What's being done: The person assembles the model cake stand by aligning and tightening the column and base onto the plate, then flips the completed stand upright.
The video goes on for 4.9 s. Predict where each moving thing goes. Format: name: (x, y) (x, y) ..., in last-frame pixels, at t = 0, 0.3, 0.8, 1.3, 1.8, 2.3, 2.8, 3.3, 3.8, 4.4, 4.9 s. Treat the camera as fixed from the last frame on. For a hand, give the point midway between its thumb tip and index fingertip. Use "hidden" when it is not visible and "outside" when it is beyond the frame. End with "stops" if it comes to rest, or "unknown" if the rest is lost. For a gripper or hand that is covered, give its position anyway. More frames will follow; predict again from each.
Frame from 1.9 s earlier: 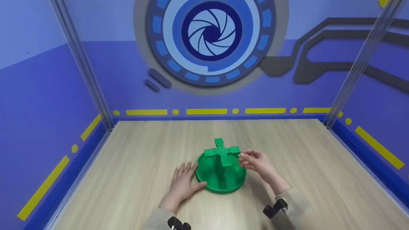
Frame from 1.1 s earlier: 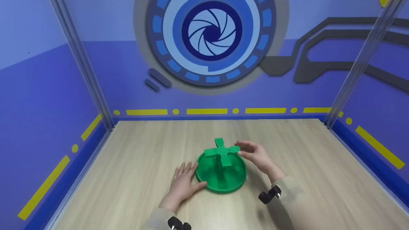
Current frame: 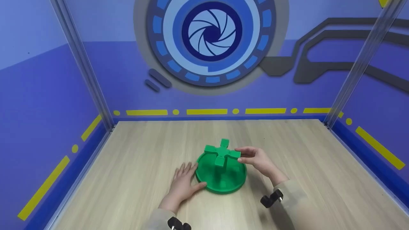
right hand: (238, 157) (237, 158) (235, 160) (232, 162) (229, 164) (226, 165) (227, 165) (236, 159) (242, 151) (241, 147) (240, 151)

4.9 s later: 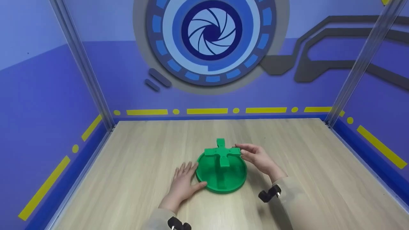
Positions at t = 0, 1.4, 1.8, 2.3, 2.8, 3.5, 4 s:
right hand: (240, 150) (236, 158) (235, 159) (233, 161) (229, 163) (226, 164) (231, 161)

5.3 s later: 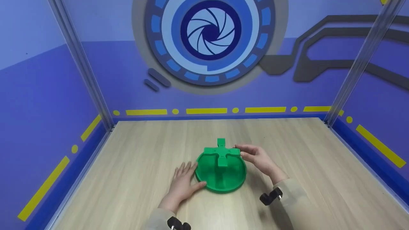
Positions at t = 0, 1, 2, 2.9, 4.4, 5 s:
right hand: (239, 152) (236, 157) (235, 159) (234, 160) (237, 159) (245, 172)

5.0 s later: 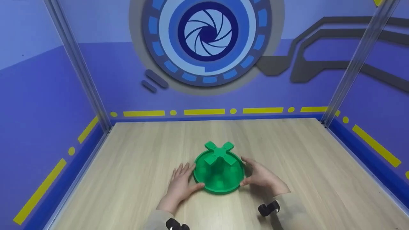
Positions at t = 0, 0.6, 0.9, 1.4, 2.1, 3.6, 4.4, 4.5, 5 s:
green cross-shaped base with column: (219, 153) (219, 153) (218, 152) (217, 150) (220, 142) (215, 128) hidden hidden hidden
round green plate: (219, 174) (219, 174) (218, 174) (218, 172) (218, 165) (218, 154) (218, 157) stops
right hand: (243, 173) (241, 176) (240, 176) (240, 173) (242, 167) (247, 154) (248, 154) (248, 155) (247, 157)

